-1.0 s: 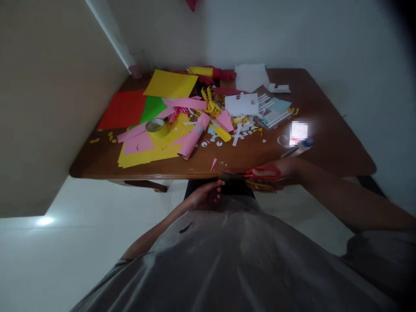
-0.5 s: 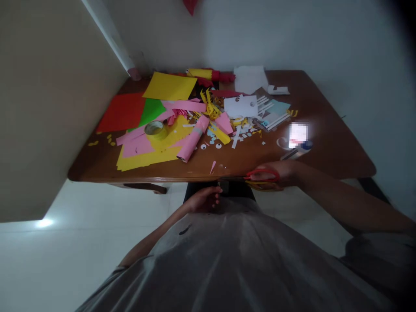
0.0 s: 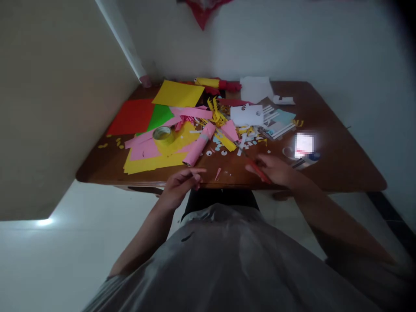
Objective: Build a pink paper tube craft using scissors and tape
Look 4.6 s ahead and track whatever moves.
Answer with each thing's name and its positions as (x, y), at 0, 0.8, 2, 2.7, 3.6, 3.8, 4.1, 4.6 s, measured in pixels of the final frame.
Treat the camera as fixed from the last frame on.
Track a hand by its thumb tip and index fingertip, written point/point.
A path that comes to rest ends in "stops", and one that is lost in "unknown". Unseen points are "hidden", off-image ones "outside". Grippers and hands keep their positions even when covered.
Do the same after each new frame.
red and yellow scissors: (257, 169) (255, 135) stops
pink paper tube with blue band: (200, 144) (200, 144) (212, 144) stops
small piece of clear tape: (224, 176) (216, 141) hidden (219, 130) (218, 131) (217, 130) (217, 131) hidden
left hand: (202, 176)/(205, 172) (208, 148)/(213, 145) (220, 131)/(220, 132) (220, 133)/(222, 135) (218, 131)/(221, 137) (218, 132)/(220, 137) (221, 132)/(220, 138) (214, 125)/(219, 136)
right hand: (247, 166)/(253, 170) (219, 139)/(222, 142) (234, 122)/(237, 129) (223, 127)/(228, 134) (223, 126)/(227, 134) (222, 127)/(226, 135) (220, 129)/(224, 137) (235, 118)/(233, 133)

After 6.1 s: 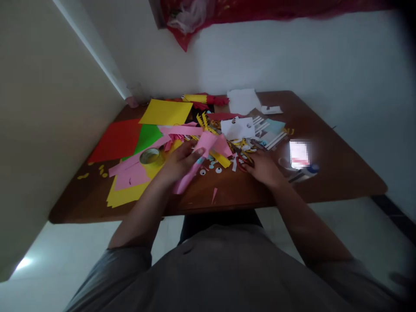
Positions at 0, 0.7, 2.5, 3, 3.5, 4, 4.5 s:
red and yellow scissors: (246, 158) (264, 174) (277, 222) (279, 225) (273, 225) (266, 224) (258, 219)
left hand: (206, 151)/(202, 149) (225, 229)/(222, 228) (223, 193)/(226, 192) (224, 212)/(231, 211) (226, 219)/(232, 218) stops
right hand: (245, 164)/(247, 161) (250, 164)/(254, 170) (284, 209)/(274, 241) (297, 213)/(280, 242) unknown

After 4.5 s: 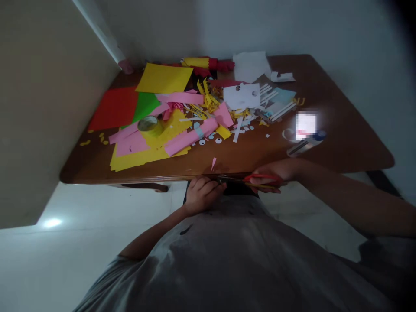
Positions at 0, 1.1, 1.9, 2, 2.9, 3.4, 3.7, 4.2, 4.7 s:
red and yellow scissors: (252, 181) (255, 181) (246, 119) stops
pink paper tube with blue band: (191, 137) (191, 137) (191, 137) (191, 137) (192, 129) (198, 137) (197, 133) (199, 134) (199, 138)
small piece of clear tape: (222, 181) hidden (215, 145) (216, 144) (211, 121) (203, 120) (203, 121) (203, 119) hidden
left hand: (223, 186)/(225, 186) (198, 179)/(201, 178) (209, 157)/(216, 155) (209, 156)/(217, 154) (200, 118)/(200, 122) (206, 127)/(206, 129) (203, 115)/(208, 127) (204, 110)/(208, 127) (193, 115)/(205, 132)
right hand: (247, 182)/(260, 194) (249, 188)/(260, 191) (211, 140)/(218, 149) (211, 142)/(218, 149) (214, 119)/(218, 122) (203, 115)/(212, 120) (206, 119)/(211, 121) (208, 119)/(212, 119) (202, 120)/(209, 119)

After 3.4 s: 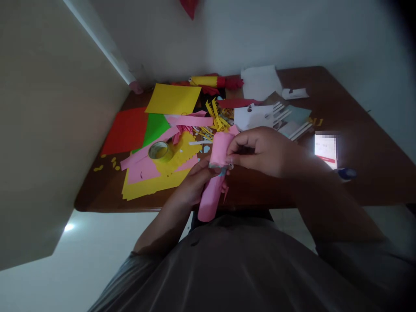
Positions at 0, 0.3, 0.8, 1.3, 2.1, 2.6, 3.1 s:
pink paper tube with blue band: (215, 177) (215, 177) (217, 178) (215, 177) (219, 184) (219, 178) (215, 155)
left hand: (224, 170)/(221, 164) (223, 166)/(225, 165) (223, 155)/(225, 164) (210, 156)/(220, 167) (214, 165)/(223, 171) (215, 162)/(223, 171) (224, 161)/(218, 153)
right hand: (222, 162)/(231, 164) (224, 164)/(230, 166) (226, 160)/(231, 163) (221, 164)/(227, 160) (214, 166)/(227, 174) (227, 159)/(232, 162) (230, 167)/(223, 146)

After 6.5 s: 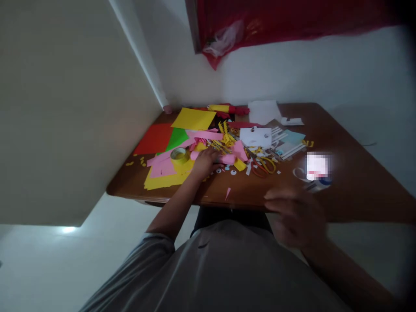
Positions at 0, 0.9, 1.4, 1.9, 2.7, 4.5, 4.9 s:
pink paper tube with blue band: (214, 159) (212, 156) (212, 156) (212, 156) (216, 153) hidden (195, 159)
left hand: (221, 164)/(222, 152) (195, 148)/(196, 144) (181, 164)/(181, 159) (203, 164)/(202, 161) (217, 158)/(219, 150) unknown
right hand: (264, 205)/(263, 195) (253, 168)/(248, 168) (247, 173)/(245, 169) (243, 183)/(243, 173) (251, 170)/(249, 173) (248, 164)/(251, 165) (231, 172)/(237, 176)

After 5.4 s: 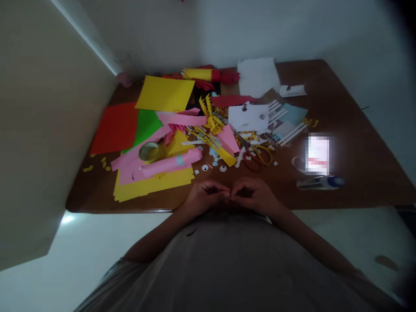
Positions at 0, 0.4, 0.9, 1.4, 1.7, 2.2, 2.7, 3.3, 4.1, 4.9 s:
pink paper tube with blue band: (172, 163) (172, 163) (171, 165) (180, 157) (182, 154) (190, 151) (194, 160) (197, 158) (199, 164) (199, 162)
left hand: (232, 198)/(229, 193) (233, 203)/(226, 199) (204, 167)/(198, 158) (192, 158)/(189, 145) (196, 157)/(191, 139) (207, 154)/(208, 138) (213, 165)/(209, 146) (210, 166)/(211, 149) (213, 175)/(212, 155) (211, 171)/(208, 154)
right hand: (229, 199)/(231, 198) (230, 206)/(226, 194) (239, 187)/(237, 182) (240, 160)/(241, 158) (233, 130)/(235, 139) (237, 127)/(232, 126) (211, 163)/(206, 150) (214, 167)/(206, 148) (213, 171)/(205, 158) (214, 165)/(209, 156)

